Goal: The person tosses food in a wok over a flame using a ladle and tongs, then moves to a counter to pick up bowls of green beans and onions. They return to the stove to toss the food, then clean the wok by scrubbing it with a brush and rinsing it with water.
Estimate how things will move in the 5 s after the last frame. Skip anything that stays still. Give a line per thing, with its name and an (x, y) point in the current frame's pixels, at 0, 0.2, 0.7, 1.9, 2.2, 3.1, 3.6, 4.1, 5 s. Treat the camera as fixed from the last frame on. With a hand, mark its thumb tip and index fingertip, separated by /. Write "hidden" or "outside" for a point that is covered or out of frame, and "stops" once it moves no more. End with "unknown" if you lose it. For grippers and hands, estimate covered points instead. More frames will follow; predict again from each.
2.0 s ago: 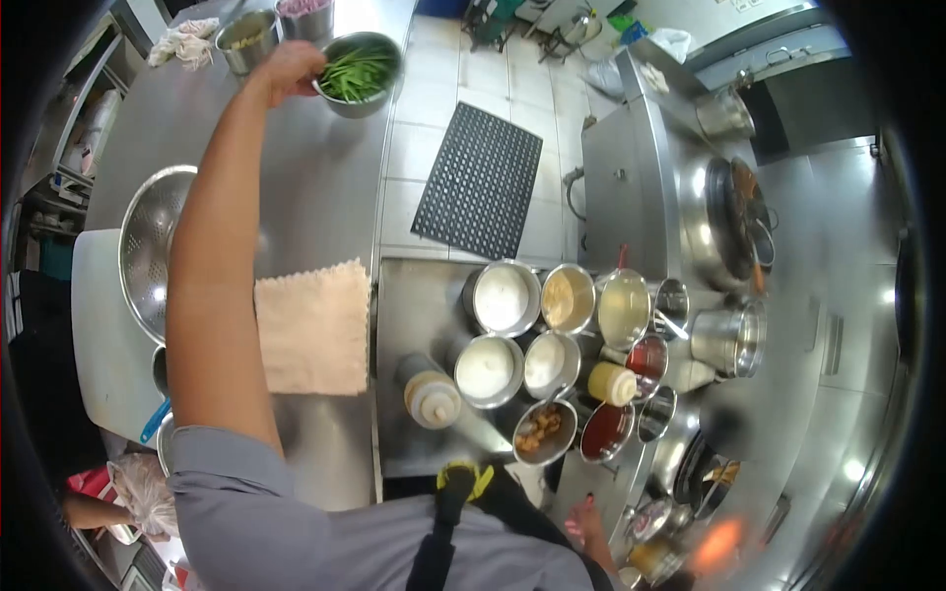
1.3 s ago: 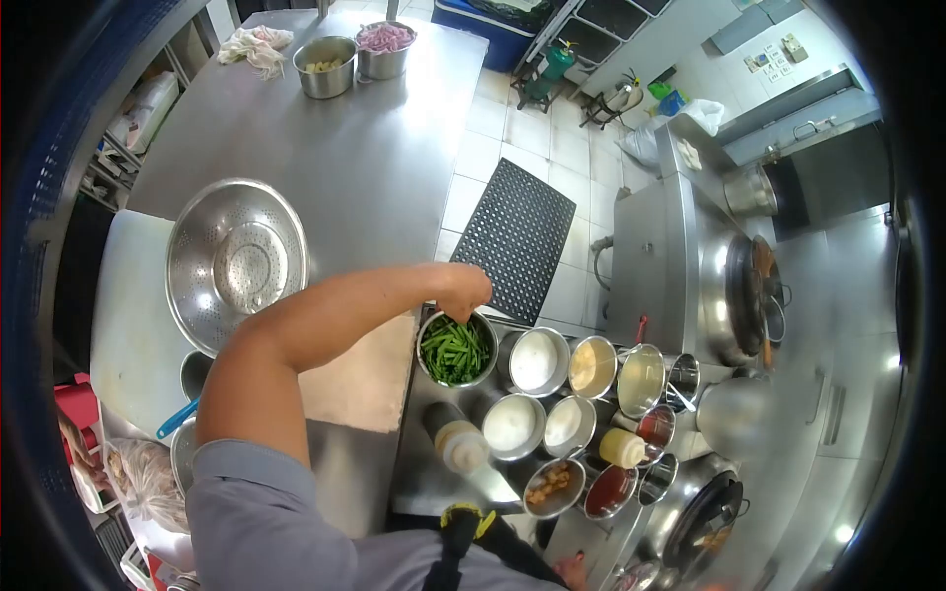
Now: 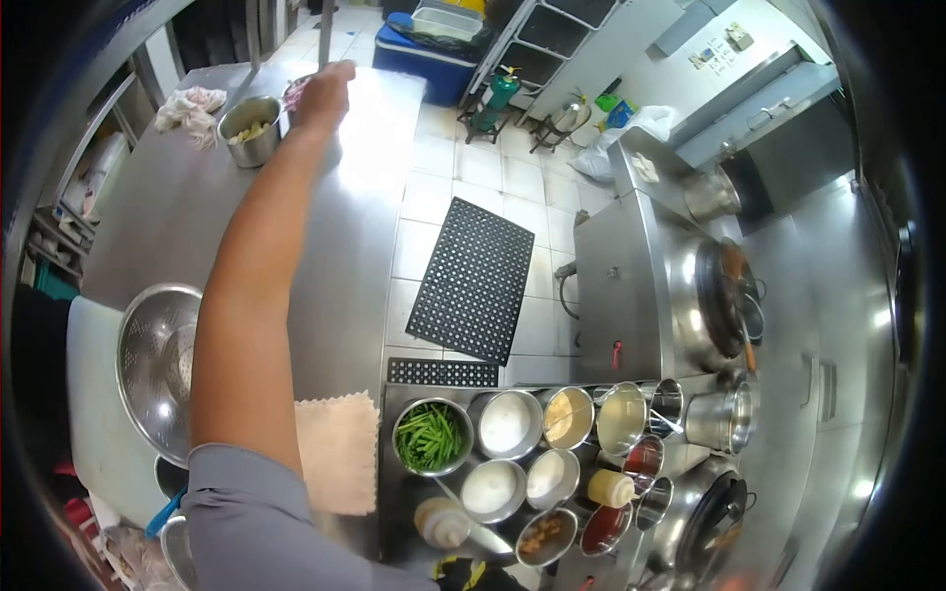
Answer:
steel container of red onions: (300, 98) (315, 97) (328, 116) (340, 238) (350, 220) (445, 572) (495, 567) stops
steel container of chopped yellow aromatics: (251, 131) (251, 131) (251, 131) (251, 131) (251, 131) (251, 131) (251, 131) (251, 131) (295, 200)
left hand: (343, 77)/(352, 75) (328, 97)/(333, 88) (332, 129)/(331, 130) (358, 203)/(295, 182) (384, 248)/(348, 202) outside/(479, 577) outside/(538, 588) (340, 231)/(325, 192) (293, 211)/(289, 203)
right hand: (578, 581)/(558, 587) (575, 584)/(557, 590) outside outside outside (569, 557)/(564, 555) (581, 557)/(575, 556) (572, 588)/(569, 587) outside

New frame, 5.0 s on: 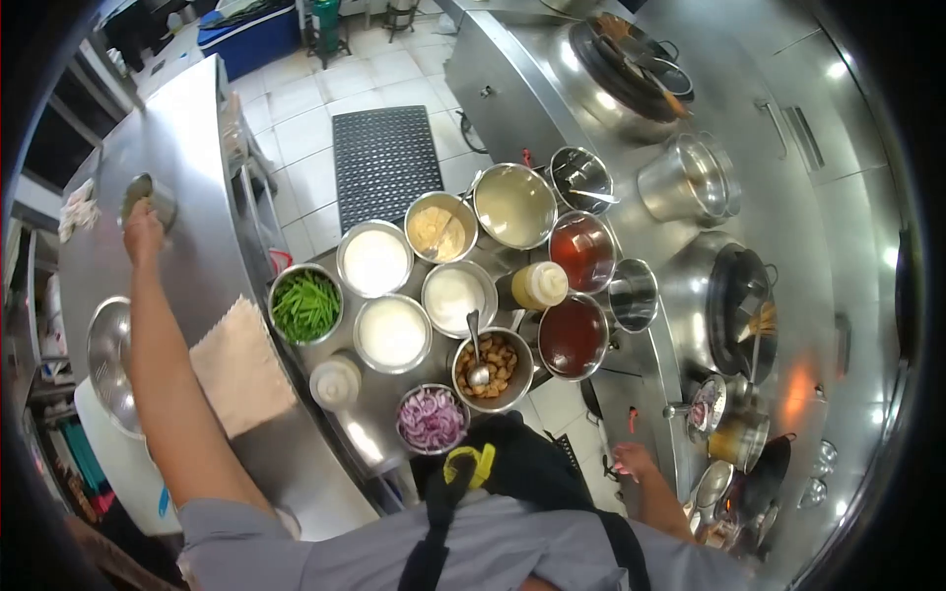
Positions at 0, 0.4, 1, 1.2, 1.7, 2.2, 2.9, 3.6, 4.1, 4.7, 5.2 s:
steel container of chopped yellow aromatics: (148, 202) (226, 445) (379, 459) (382, 459) (388, 468) stops
left hand: (149, 210)/(145, 207) (242, 491)/(230, 484) (408, 475)/(399, 475) (421, 478)/(399, 466) (546, 517)/(545, 503) (545, 523)/(538, 517) (578, 504)/(579, 504) (582, 542)/(582, 537) (579, 548)/(576, 543) (576, 554)/(571, 551) (607, 558)/(604, 557)
right hand: (615, 452)/(614, 450) (597, 430)/(594, 426) (618, 456)/(614, 454) (601, 505)/(599, 500) (594, 526)/(595, 521) (596, 566)/(597, 566) (601, 571)/(601, 568) (602, 581)/(600, 583) (619, 574)/(617, 573) (675, 587)/(678, 588) (661, 589)/(663, 586)

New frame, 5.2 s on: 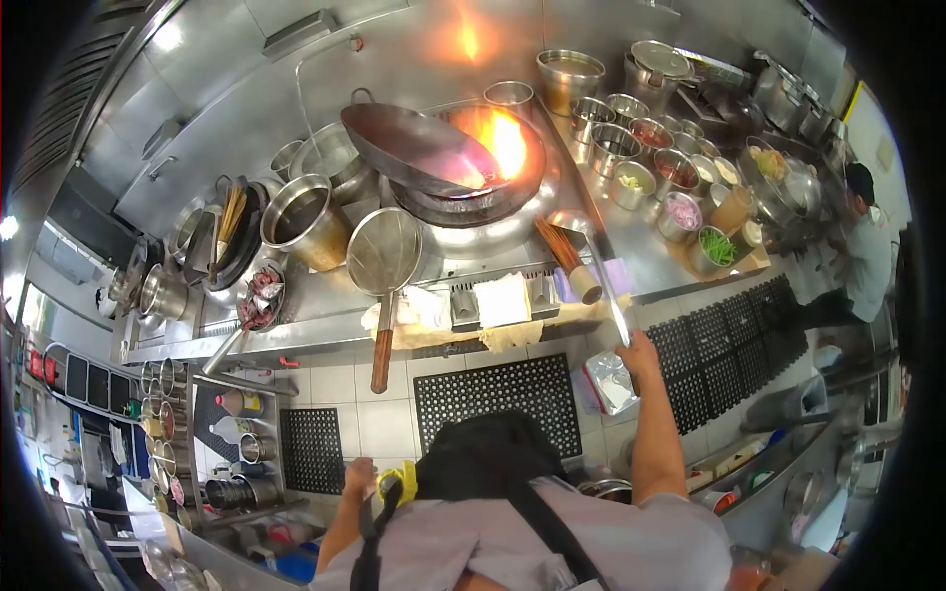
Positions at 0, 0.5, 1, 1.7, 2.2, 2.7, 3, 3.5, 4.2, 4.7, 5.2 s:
long steel ladle with wooden handle: (600, 272) (600, 269) (602, 269) (608, 218) (442, 253) (502, 240) (553, 242) (572, 231) (524, 222) (465, 129) (412, 116)
large dark wok with loop handles: (417, 148) (417, 148) (417, 148) (417, 148) (411, 149) (434, 157) (458, 154) (459, 153) (459, 153) (459, 153) (448, 150)
left hand: (370, 461)/(374, 462) (378, 478)/(379, 474) (378, 470)/(378, 467) (380, 472)/(381, 470) (378, 460)/(379, 459) (372, 461)/(375, 461) (377, 454)/(380, 452) (380, 448)/(383, 447) (381, 460)/(383, 458) (380, 464)/(383, 463) (345, 463)/(351, 463)
right hand: (618, 350)/(629, 336) (617, 348)/(627, 338) (616, 344)/(624, 338) (615, 310)/(620, 292) (440, 355)/(453, 307) (497, 328)/(509, 288) (545, 331)/(560, 292) (554, 351)/(576, 306) (527, 321)/(545, 282) (453, 210)/(471, 168) (406, 152)/(407, 142)

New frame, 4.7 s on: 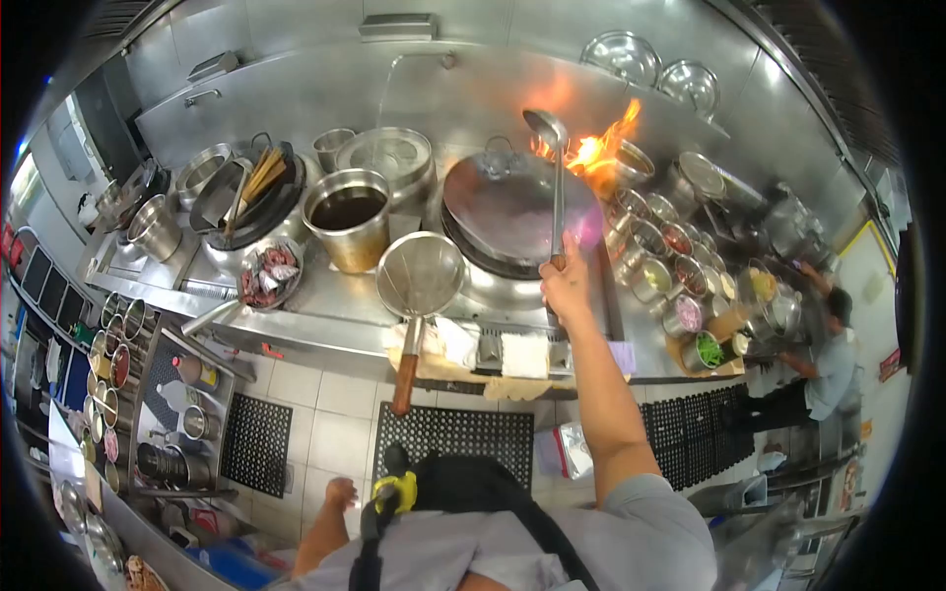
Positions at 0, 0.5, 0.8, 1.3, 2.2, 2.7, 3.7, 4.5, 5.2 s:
long steel ladle with wooden handle: (559, 195) (488, 154) (467, 168) (464, 265) (598, 293) (593, 296) (596, 257) (466, 175) (405, 137)
left hand: (351, 482)/(354, 481) (310, 471)/(316, 473) (308, 448)/(313, 451) (348, 478)/(352, 477) (361, 465)/(364, 465) (396, 443)/(393, 445) (568, 419)/(571, 406) (387, 498)/(383, 501) (264, 439)/(268, 445)
right hand: (544, 267)/(565, 234) (496, 192)/(495, 183) (481, 209)/(477, 190) (512, 350)/(504, 308) (575, 386)/(598, 353) (576, 390)/(596, 360) (609, 346)/(616, 318) (487, 228)/(489, 200) (423, 125)/(419, 131)

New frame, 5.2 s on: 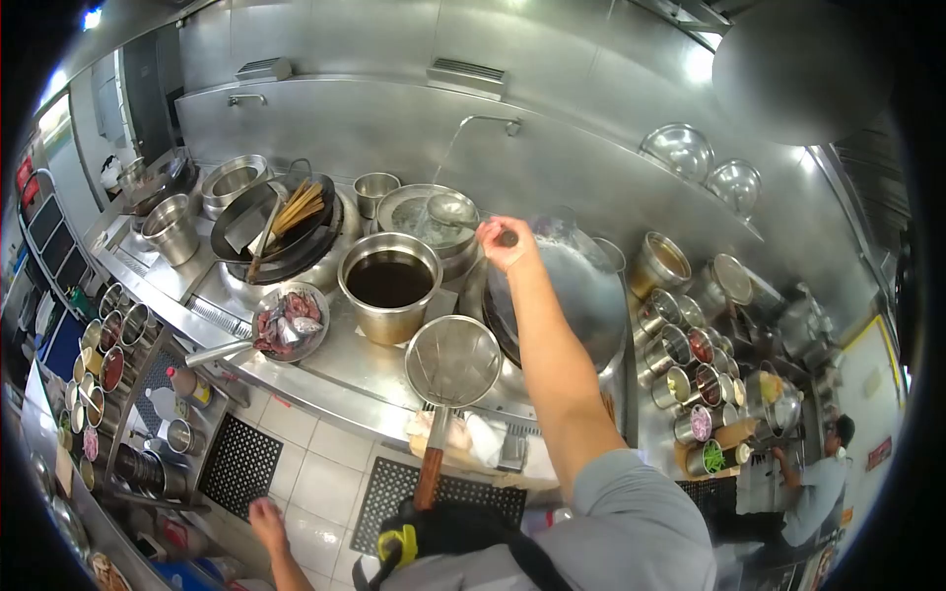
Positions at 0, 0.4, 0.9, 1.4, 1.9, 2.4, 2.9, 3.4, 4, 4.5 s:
long steel ladle with wooden handle: (473, 223) (573, 271) (661, 422) (716, 434) (723, 432) (718, 427) (716, 424) (709, 424) (649, 401) (509, 230)
left hand: (266, 500)/(270, 506) (407, 395)/(410, 410) (559, 419)/(561, 430) (595, 359)/(593, 353) (594, 359)/(593, 348) (590, 364)/(590, 354) (597, 360)/(601, 354) (580, 365)/(580, 368) (558, 405)/(562, 401) (402, 445)/(400, 438)
right hand: (495, 215)/(488, 220) (605, 268)/(594, 272) (680, 431)/(675, 435) (732, 465)/(721, 447) (735, 462)/(724, 445) (735, 463)/(716, 440) (737, 472)/(716, 442) (733, 472)/(714, 445) (666, 455)/(657, 422) (506, 266)/(505, 257)

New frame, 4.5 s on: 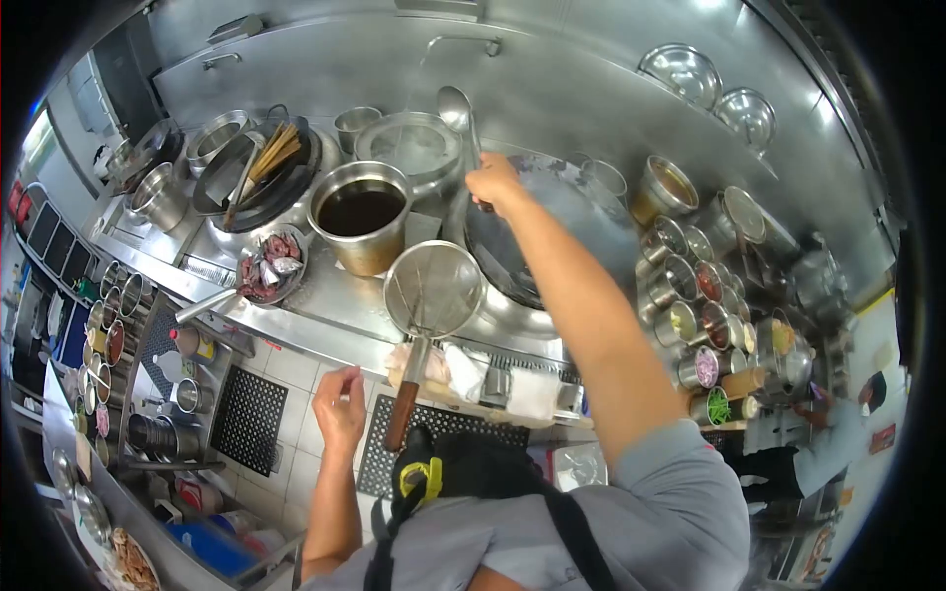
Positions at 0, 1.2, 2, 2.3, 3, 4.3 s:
long steel ladle with wooden handle: (473, 143) (640, 324) (695, 384) (680, 370) (575, 194) (560, 194)
left hand: (357, 379)/(355, 371) (536, 283)/(532, 295) (515, 266)/(519, 282) (523, 277)/(517, 292) (518, 334)/(526, 320) (457, 382)/(461, 372)
right hand: (472, 181)/(472, 172) (664, 353)/(661, 342) (708, 435)/(684, 397) (697, 424)/(674, 390) (586, 248)/(589, 221) (594, 210)/(588, 214)

